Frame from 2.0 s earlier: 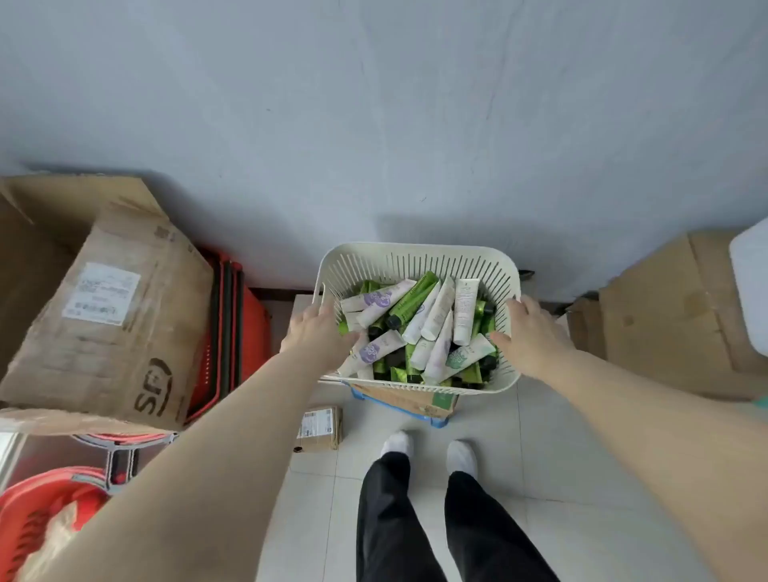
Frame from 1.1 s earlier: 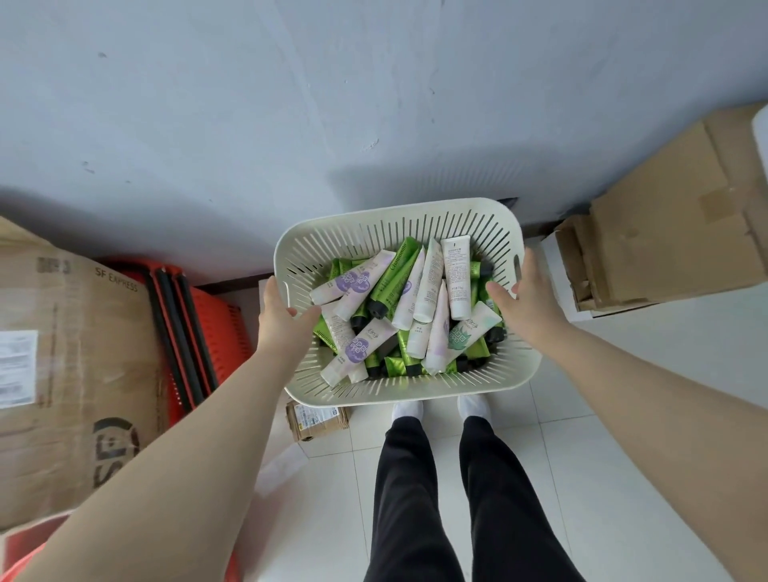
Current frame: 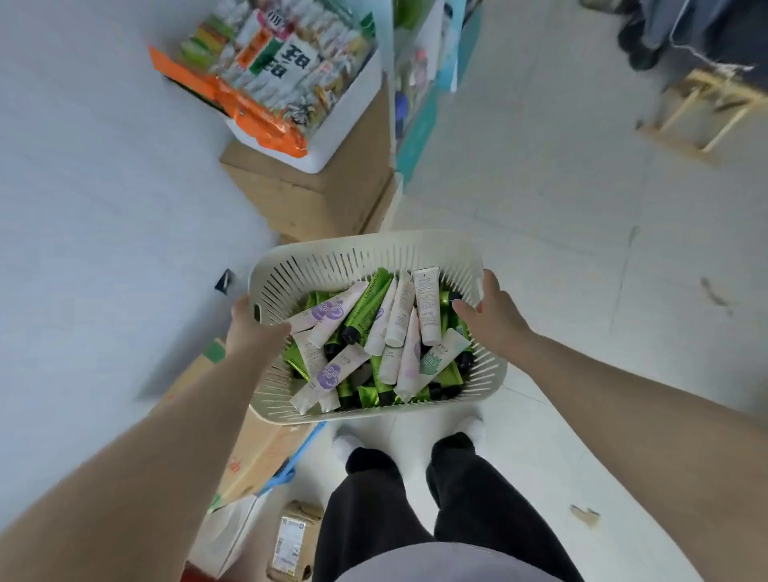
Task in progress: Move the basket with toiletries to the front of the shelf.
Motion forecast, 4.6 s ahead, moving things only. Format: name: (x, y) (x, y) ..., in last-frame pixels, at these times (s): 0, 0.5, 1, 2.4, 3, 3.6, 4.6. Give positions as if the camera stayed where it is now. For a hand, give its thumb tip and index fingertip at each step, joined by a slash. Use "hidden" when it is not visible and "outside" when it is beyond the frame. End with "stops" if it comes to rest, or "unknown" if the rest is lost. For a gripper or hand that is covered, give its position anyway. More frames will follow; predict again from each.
white slotted plastic basket: (376, 328) (687, 285) outside outside outside outside outside
left hand: (287, 324)/(249, 297) (538, 235)/(512, 198) outside outside outside outside outside
right hand: (453, 298)/(478, 271) (729, 303)/(757, 299) outside outside outside outside outside

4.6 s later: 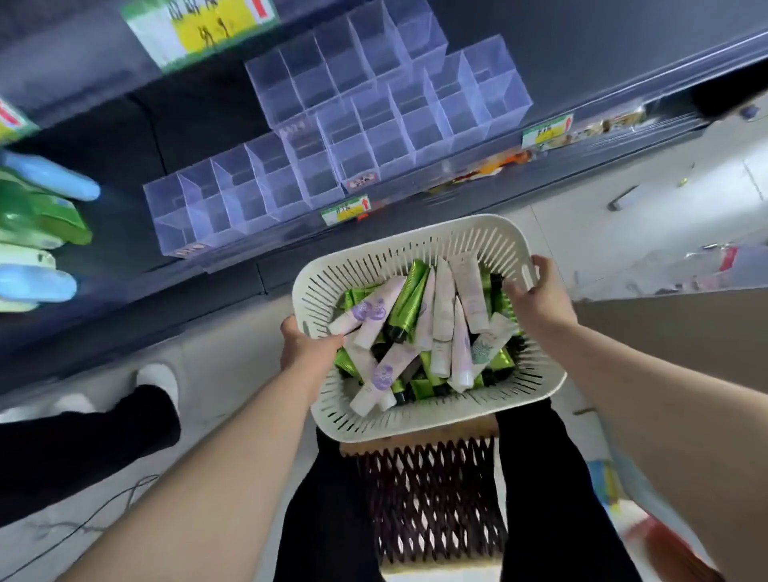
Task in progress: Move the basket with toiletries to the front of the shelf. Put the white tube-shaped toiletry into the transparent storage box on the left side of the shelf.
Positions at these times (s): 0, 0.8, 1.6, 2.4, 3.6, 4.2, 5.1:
white slotted plastic basket: (426, 328) (420, 283) (405, 300) stops
transparent divided storage box: (240, 192) (240, 192) (240, 192) (240, 192) (240, 192) (240, 192) (272, 184)
transparent divided storage box: (426, 120) (426, 120) (426, 120) (426, 120) (426, 120) (426, 120) (462, 115)
transparent divided storage box: (346, 58) (346, 58) (346, 58) (346, 58) (346, 58) (346, 58) (386, 60)
left hand: (340, 334)/(305, 320) (356, 292)/(319, 270) (375, 297)/(376, 287) (342, 256)/(347, 241) (310, 301)/(312, 286) (278, 234)/(248, 192) (328, 182)/(278, 156)
right hand: (509, 279)/(532, 258) (479, 259)/(509, 234) (437, 285)/(434, 263) (433, 236)/(434, 214) (431, 265)/(433, 259) (323, 184)/(321, 140) (339, 136)/(347, 91)

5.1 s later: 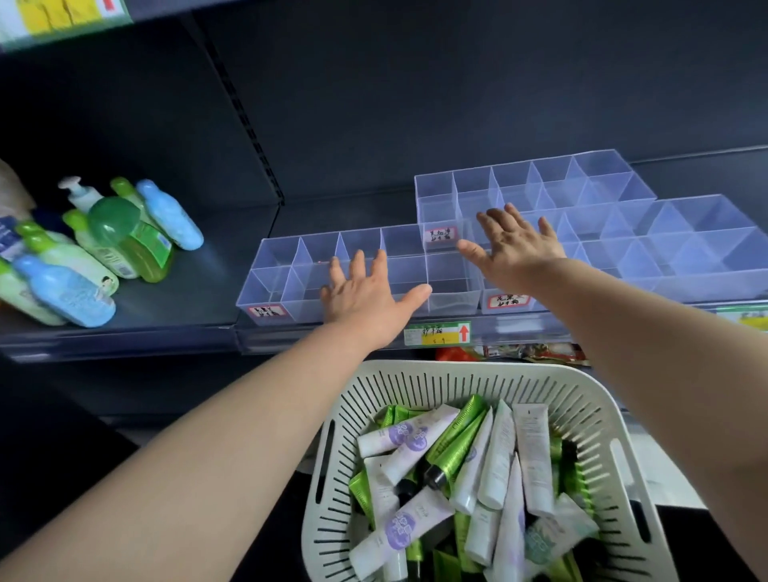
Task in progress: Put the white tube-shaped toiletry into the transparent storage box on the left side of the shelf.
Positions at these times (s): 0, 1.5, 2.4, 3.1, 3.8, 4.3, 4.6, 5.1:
white tube with purple label: (472, 462) (472, 462) (483, 458) (489, 488) (472, 447) (414, 229) (449, 190) (466, 192)
white tube with green label: (497, 456) (497, 456) (558, 458) (546, 462) (544, 461) (526, 325) (548, 304) (555, 316)
transparent divided storage box: (360, 274) (395, 275) stops
transparent divided storage box: (630, 254) (671, 250) stops
transparent divided storage box: (532, 190) (569, 187) stops
left hand: (427, 283)/(379, 245) (440, 440)/(446, 426) (476, 451)/(480, 433) (517, 469)/(495, 475) (484, 417)/(466, 421) (390, 198)/(390, 192) (430, 161)/(434, 154) (455, 158)/(456, 153)
right hand: (458, 240)/(479, 208) (475, 455)/(507, 438) (551, 423)/(559, 431) (548, 441)/(555, 438) (544, 425)/(553, 417) (539, 295)/(543, 273) (567, 266)/(573, 244) (571, 285)/(579, 262)

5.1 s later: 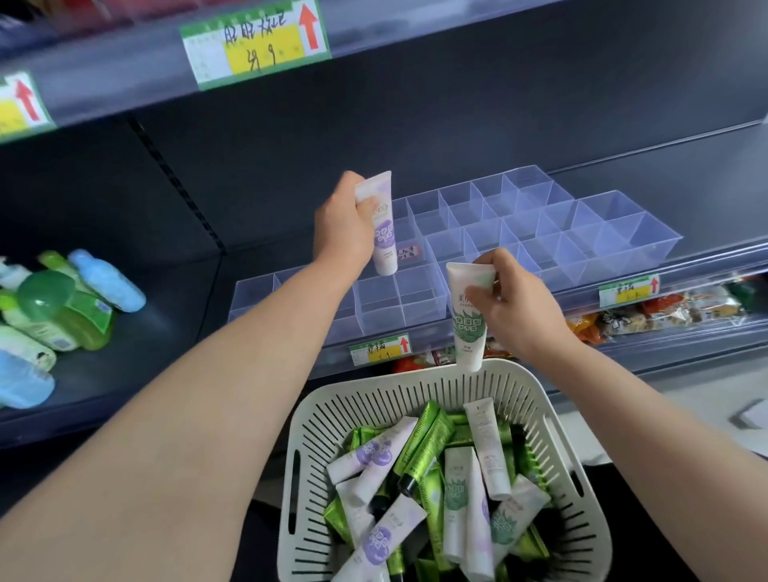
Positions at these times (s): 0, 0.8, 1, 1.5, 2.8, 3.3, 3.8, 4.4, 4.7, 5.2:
white tube with purple label: (379, 223) (405, 241) stops
white tube with green label: (469, 314) (468, 282) (452, 249) (415, 263) (425, 261) stops
white tube with purple label: (478, 518) (478, 518) (478, 518) (478, 518) (478, 518) (478, 518) (473, 513) (422, 480) (394, 476) (384, 462)
left hand: (364, 197)/(364, 192) (391, 224)/(393, 203) (382, 226)/(368, 192) (359, 259)/(375, 243) (414, 421)/(424, 416) (419, 457)/(427, 450) (421, 454)/(428, 442) (429, 462)/(417, 443) (397, 455)/(385, 444) (383, 442)/(372, 433)
right hand: (471, 287)/(475, 267) (476, 253)/(473, 234) (463, 221)/(460, 201) (421, 238)/(414, 221) (498, 440)/(469, 415) (471, 476)/(464, 447) (460, 462)/(459, 451) (457, 418)/(446, 419) (451, 480)/(465, 460) (452, 480)/(462, 464)

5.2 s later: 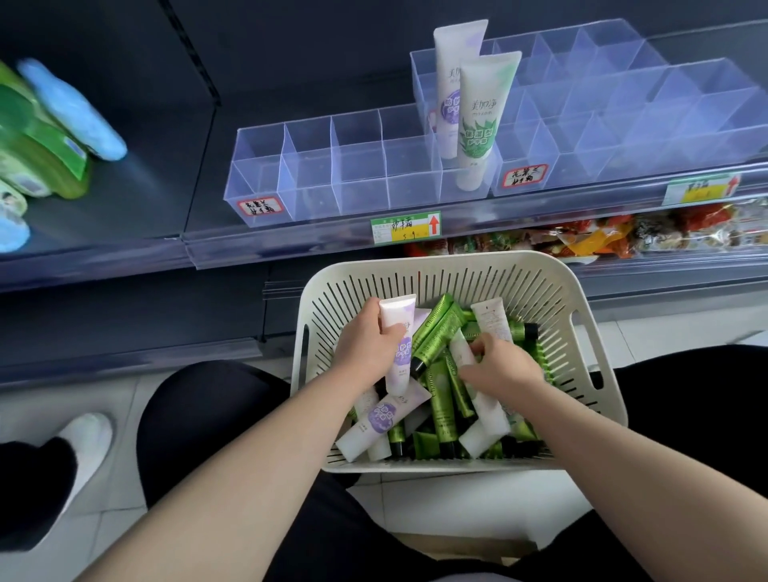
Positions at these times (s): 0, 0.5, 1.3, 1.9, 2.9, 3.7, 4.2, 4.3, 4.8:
white tube with purple label: (398, 343) (411, 306) (407, 61) (395, 95) (386, 84) stops
white tube with green label: (478, 382) (460, 343) (484, 193) (451, 188) (407, 134) (405, 125) stops
white tube with green label: (493, 326) (493, 326) (493, 326) (493, 326) (493, 326) (493, 326) (493, 326) (494, 340) (482, 344)
left hand: (398, 324)/(387, 316) (405, 270)/(396, 273) (383, 20)/(399, 3) (359, 51)/outside (329, 114)/(357, 91) (390, 225)/(411, 210) (426, 306)/(434, 298) (424, 314)/(433, 305) (409, 328)/(418, 315)
right hand: (463, 367)/(474, 355) (460, 306)/(469, 293) (499, 158)/(488, 134) (470, 147)/(463, 123) (427, 98)/(417, 54) (491, 240)/(471, 220) (497, 338)/(495, 308) (487, 346)/(497, 311) (474, 326)/(480, 332)

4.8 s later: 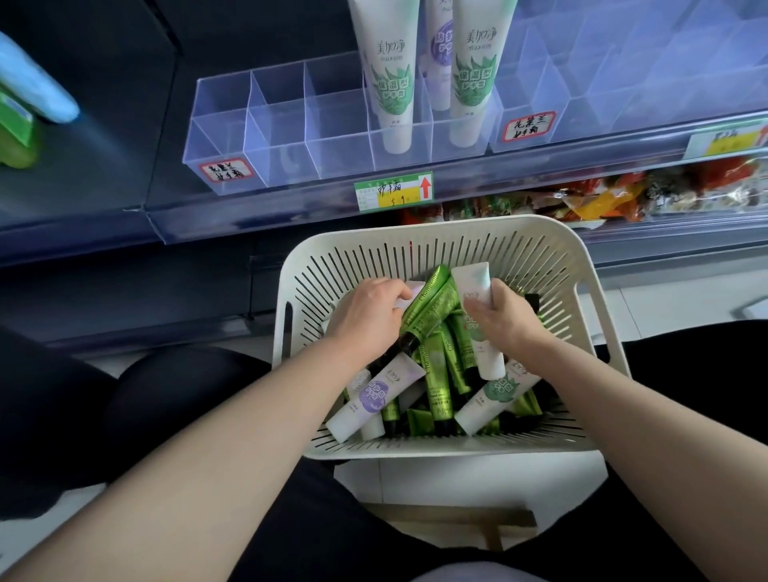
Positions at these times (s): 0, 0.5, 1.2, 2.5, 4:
white tube with purple label: (374, 396) (378, 396) (379, 374) outside outside
white tube with green label: (479, 319) (458, 344) (453, 350) (422, 136) (320, 93)
left hand: (401, 303)/(410, 289) (389, 367)/(376, 356) (397, 372)/(385, 360) outside (214, 66)/(246, 46)
right hand: (470, 299)/(477, 305) (449, 322)/(466, 330) (443, 328)/(448, 317) (429, 82)/(419, 52) (313, 26)/outside

